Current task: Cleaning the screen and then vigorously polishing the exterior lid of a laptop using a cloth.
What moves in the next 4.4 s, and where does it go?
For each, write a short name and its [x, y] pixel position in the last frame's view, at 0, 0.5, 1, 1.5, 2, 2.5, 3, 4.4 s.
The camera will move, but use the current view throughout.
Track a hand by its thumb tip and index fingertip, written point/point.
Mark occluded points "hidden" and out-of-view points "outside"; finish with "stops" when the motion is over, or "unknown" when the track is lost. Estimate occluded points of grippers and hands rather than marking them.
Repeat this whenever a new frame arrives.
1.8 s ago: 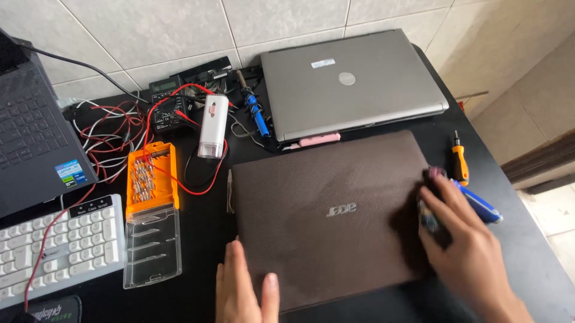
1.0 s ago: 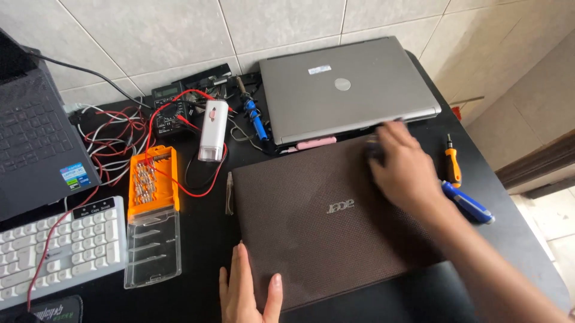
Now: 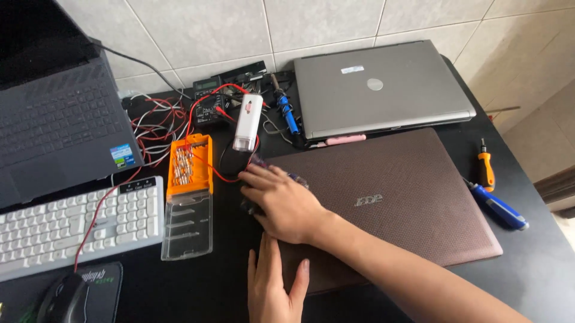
dark patterned cloth: [265, 184] [354, 208] [293, 246] [448, 224] [308, 250] [427, 155] [301, 236] [384, 236]
left hand: [305, 261]/[274, 229] [324, 279]/[270, 230] [306, 271]/[247, 234] [331, 294]/[269, 230] [291, 278]/[269, 237] [328, 292]/[271, 232] [322, 293]/[271, 239] [326, 293]/[279, 233]
right hand: [258, 212]/[244, 191] [359, 236]/[334, 202] [285, 291]/[261, 243] [435, 243]/[431, 208] [283, 291]/[273, 242] [411, 172]/[412, 146] [283, 269]/[265, 233] [363, 263]/[347, 227]

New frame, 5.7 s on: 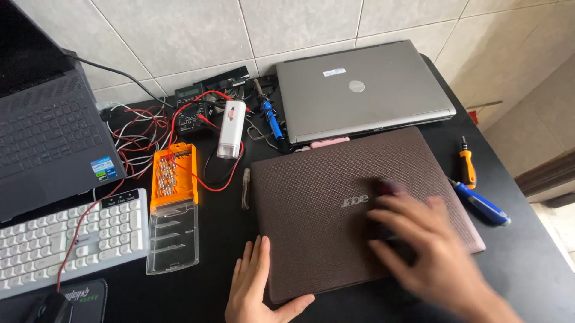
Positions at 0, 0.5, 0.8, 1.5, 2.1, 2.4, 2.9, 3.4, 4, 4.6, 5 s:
dark patterned cloth: [391, 215] [367, 158] [261, 208] [361, 153] [367, 238] [422, 165] [309, 244] [409, 160] [249, 200] [430, 195] [346, 149]
left hand: [314, 297]/[265, 239] [313, 297]/[266, 239] [312, 299]/[260, 244] [315, 297]/[255, 237] [313, 300]/[237, 238] [314, 297]/[255, 237] stops
right hand: [375, 245]/[369, 216] [346, 177]/[355, 150] [252, 237]/[244, 215] [347, 163]/[349, 138] [359, 255]/[349, 224] [409, 171]/[413, 149] [311, 270]/[305, 234] [400, 166]/[406, 158] [239, 216]/[238, 202] [421, 207]/[424, 177] [334, 160]/[336, 141]

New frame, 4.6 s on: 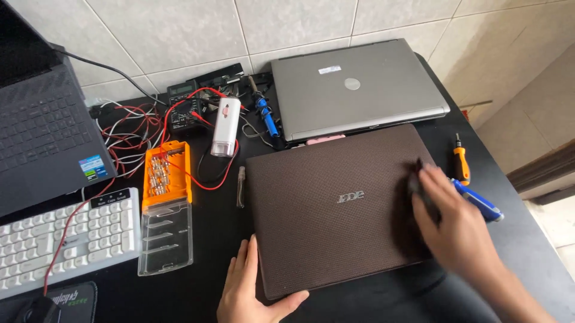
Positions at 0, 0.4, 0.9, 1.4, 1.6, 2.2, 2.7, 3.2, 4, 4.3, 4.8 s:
dark patterned cloth: [424, 190] [340, 145] [391, 150] [394, 220] [307, 234] [254, 168] [369, 162] [247, 229] [398, 188] [276, 237] [288, 159]
left hand: [306, 295]/[251, 237] [306, 293]/[251, 237] [304, 288]/[251, 239] [305, 289]/[251, 239] [302, 286]/[251, 240] [299, 278]/[249, 239] [301, 280]/[251, 240] [291, 280]/[252, 248] stops
right hand: [415, 202]/[418, 172] [329, 156]/[330, 137] [388, 165]/[376, 136] [392, 248]/[379, 209] [307, 269]/[297, 231] [249, 182]/[241, 167] [365, 177]/[356, 155] [247, 242]/[231, 214] [396, 199]/[380, 183] [277, 255]/[261, 238] [290, 169]/[275, 147]

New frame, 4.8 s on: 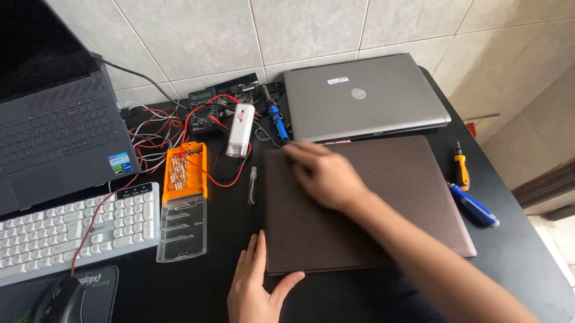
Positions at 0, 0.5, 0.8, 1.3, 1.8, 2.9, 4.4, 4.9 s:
dark patterned cloth: [299, 160] [404, 213] [303, 222] [256, 251] [395, 179] [339, 175] [359, 148] [261, 218]
brown Acer laptop: [359, 199] [362, 205] [360, 205] [352, 211] [357, 207] [356, 204] stops
left hand: [302, 273]/[261, 233] [302, 275]/[263, 233] [298, 279]/[262, 239] [282, 297]/[258, 267] [294, 296]/[266, 257] [291, 296]/[265, 259] stops
right hand: [300, 169]/[287, 149] [395, 231]/[392, 206] [302, 244]/[291, 218] [259, 274]/[246, 252] [389, 193]/[382, 169] [331, 188]/[327, 169] [343, 156]/[353, 141] [255, 240]/[252, 209]

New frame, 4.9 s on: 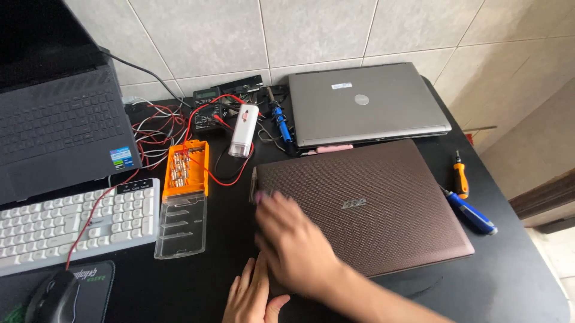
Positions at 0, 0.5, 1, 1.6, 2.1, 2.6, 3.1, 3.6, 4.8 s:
dark patterned cloth: [266, 217] [391, 185] [287, 183] [390, 202] [279, 225] [388, 177] [264, 200] [381, 196] [372, 177]
right hand: [259, 239]/[257, 208] [386, 198]/[383, 176] [279, 203]/[279, 175] [389, 220]/[377, 196] [274, 252]/[272, 220] [381, 194]/[381, 173] [265, 220]/[260, 196] [378, 216]/[373, 192] [365, 187]/[357, 176]

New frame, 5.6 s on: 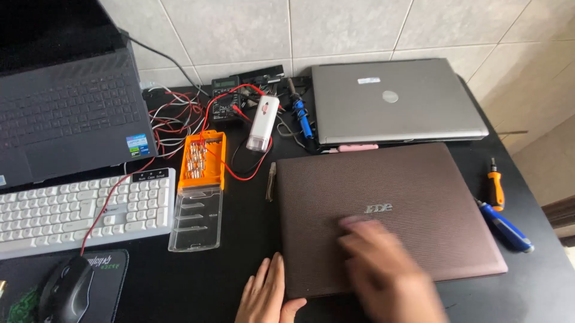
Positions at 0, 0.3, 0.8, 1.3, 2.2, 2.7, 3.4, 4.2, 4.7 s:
dark patterned cloth: [356, 240] [445, 183] [297, 206] [440, 208] [312, 262] [409, 165] [325, 262] [278, 202] [404, 210]
right hand: [357, 261]/[345, 240] [431, 191]/[429, 173] [292, 234]/[288, 207] [430, 228]/[426, 197] [316, 292]/[304, 262] [400, 170]/[402, 152] [326, 288]/[320, 259] [270, 222]/[266, 198] [399, 229]/[394, 203]

